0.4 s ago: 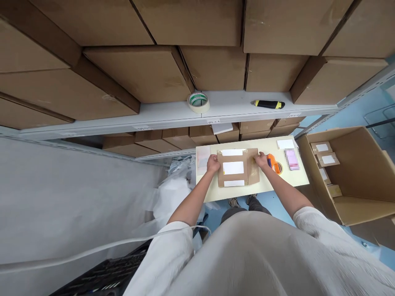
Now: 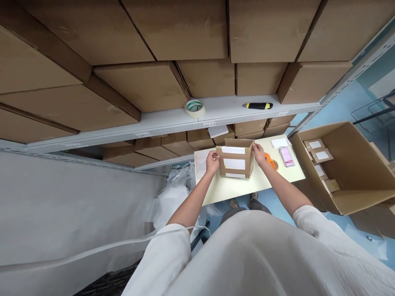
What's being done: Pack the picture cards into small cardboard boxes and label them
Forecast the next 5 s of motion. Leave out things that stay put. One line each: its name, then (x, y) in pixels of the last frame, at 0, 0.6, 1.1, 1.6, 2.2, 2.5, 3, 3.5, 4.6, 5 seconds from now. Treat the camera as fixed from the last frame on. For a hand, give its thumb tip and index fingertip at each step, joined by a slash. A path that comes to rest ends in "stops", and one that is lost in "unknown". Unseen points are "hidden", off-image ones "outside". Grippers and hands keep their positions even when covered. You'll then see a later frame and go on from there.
small cardboard box with white labels: (235, 160) (235, 159) (234, 161) (234, 161) (237, 158) (239, 163) (240, 166) stops
orange and blue tape dispenser: (271, 162) (271, 162) (271, 162) (271, 162) (271, 162) (271, 162) (269, 161) (267, 162) (246, 147) (247, 150)
left hand: (218, 157)/(218, 152) (221, 169)/(220, 165) (220, 166)/(214, 157) (222, 167)/(222, 158) (236, 163)/(235, 153) (238, 168)/(237, 158) (240, 170)/(239, 161) (242, 168)/(240, 159) (236, 166)/(232, 157) (230, 166)/(230, 156)
right hand: (252, 145)/(251, 143) (248, 155)/(248, 147) (245, 155)/(245, 153) (246, 157)/(245, 154) (249, 153)/(247, 150) (252, 158)/(249, 154) (261, 161)/(260, 157) (265, 167)/(265, 165) (253, 146)/(252, 148) (253, 151)/(253, 152)

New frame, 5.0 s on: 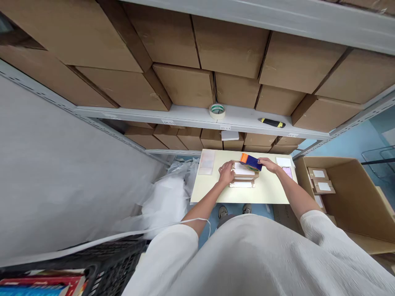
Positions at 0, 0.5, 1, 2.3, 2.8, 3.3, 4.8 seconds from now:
orange and blue tape dispenser: (251, 161) (253, 162) (251, 162) (252, 163) (249, 164) (251, 164) (273, 169)
left hand: (232, 171)/(234, 162) (243, 156)/(240, 155) (241, 160)/(237, 155) (225, 168)/(218, 165) (229, 167)/(226, 164) (240, 180)/(240, 159) (234, 178)/(237, 160)
right hand: (257, 163)/(257, 164) (259, 164)/(258, 165) (254, 168)/(256, 167) (262, 171)/(260, 165) (260, 171)/(258, 164) (259, 172)/(256, 165) (278, 175)/(275, 170)

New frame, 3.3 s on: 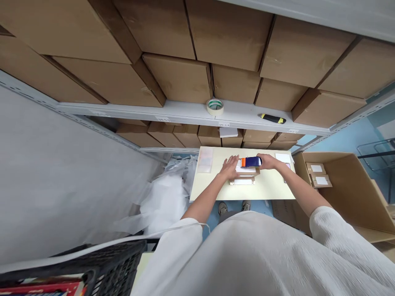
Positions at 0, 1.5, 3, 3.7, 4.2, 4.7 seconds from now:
small cardboard box with white labels: (243, 173) (242, 170) (243, 170) (243, 170) (244, 162) (242, 161)
orange and blue tape dispenser: (251, 162) (269, 167) (270, 171) stops
left hand: (240, 178)/(240, 156) (234, 176)/(236, 158) (235, 177)/(238, 158) (242, 165)/(232, 155) (232, 156)/(233, 153) (232, 170)/(229, 163)
right hand: (259, 169)/(256, 162) (278, 172)/(275, 167) (270, 177)/(268, 175) (249, 164)/(256, 157) (260, 160)/(258, 155) (256, 168)/(256, 168)

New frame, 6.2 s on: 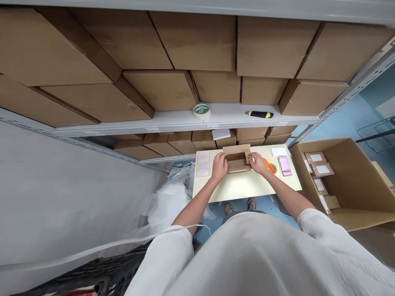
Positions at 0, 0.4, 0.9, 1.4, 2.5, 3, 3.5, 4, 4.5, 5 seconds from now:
white-wrapped pack of picture cards: (202, 164) (202, 164) (202, 164) (203, 163) (207, 165) (204, 155) (239, 150) (242, 162) (238, 162) (238, 162)
left hand: (227, 160)/(228, 155) (233, 170)/(230, 159) (232, 172)/(230, 160) (203, 165)/(202, 162) (203, 169)/(202, 165) (200, 160)/(198, 155) (228, 156)/(231, 152) (233, 159)/(236, 155) (219, 165)/(221, 160) (222, 175)/(227, 164)
right hand: (250, 159)/(247, 155) (245, 164)/(245, 159) (246, 170)/(244, 153) (249, 169)/(246, 152) (250, 169)/(246, 151) (249, 170)/(245, 153) (249, 170)/(247, 150) (251, 166)/(250, 149) (256, 158)/(257, 155) (251, 158)/(252, 150)

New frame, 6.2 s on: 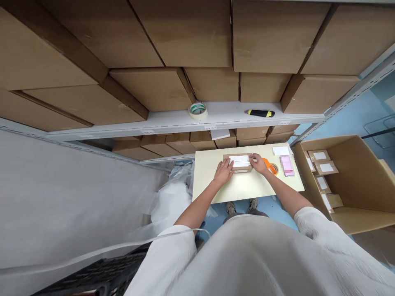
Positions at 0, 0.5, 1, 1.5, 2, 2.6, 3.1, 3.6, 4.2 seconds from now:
orange and blue tape dispenser: (270, 166) (268, 165) (265, 158) (244, 159) (244, 158) (247, 159) (246, 159) (244, 159) (238, 160)
left hand: (233, 171)/(235, 163) (232, 170)/(234, 162) (231, 171)/(234, 165) (230, 172)/(234, 167) (230, 156)/(228, 154) (237, 158)/(233, 154) (235, 159)/(231, 154) (232, 159)/(226, 154) (225, 160)/(218, 155)
right hand: (251, 160)/(250, 158) (266, 173)/(267, 171) (270, 160)/(268, 160) (251, 157)/(248, 158) (252, 157)/(249, 157) (254, 157)/(251, 158) (250, 161)/(253, 162) (252, 167)/(251, 160) (251, 168)/(248, 160)

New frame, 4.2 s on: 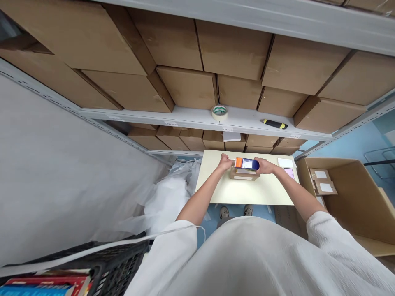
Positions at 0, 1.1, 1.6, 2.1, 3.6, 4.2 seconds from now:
orange and blue tape dispenser: (247, 164) (249, 164) (249, 163) (248, 165) (265, 169) (264, 167)
left hand: (233, 162)/(228, 157) (229, 166)/(224, 165) (232, 168)/(232, 162) (236, 175)/(239, 160) stops
right hand: (258, 173)/(256, 166) (258, 171)/(257, 164) (256, 171)/(254, 163) (257, 173)/(256, 166) (273, 175)/(269, 169) (273, 172)/(270, 169)

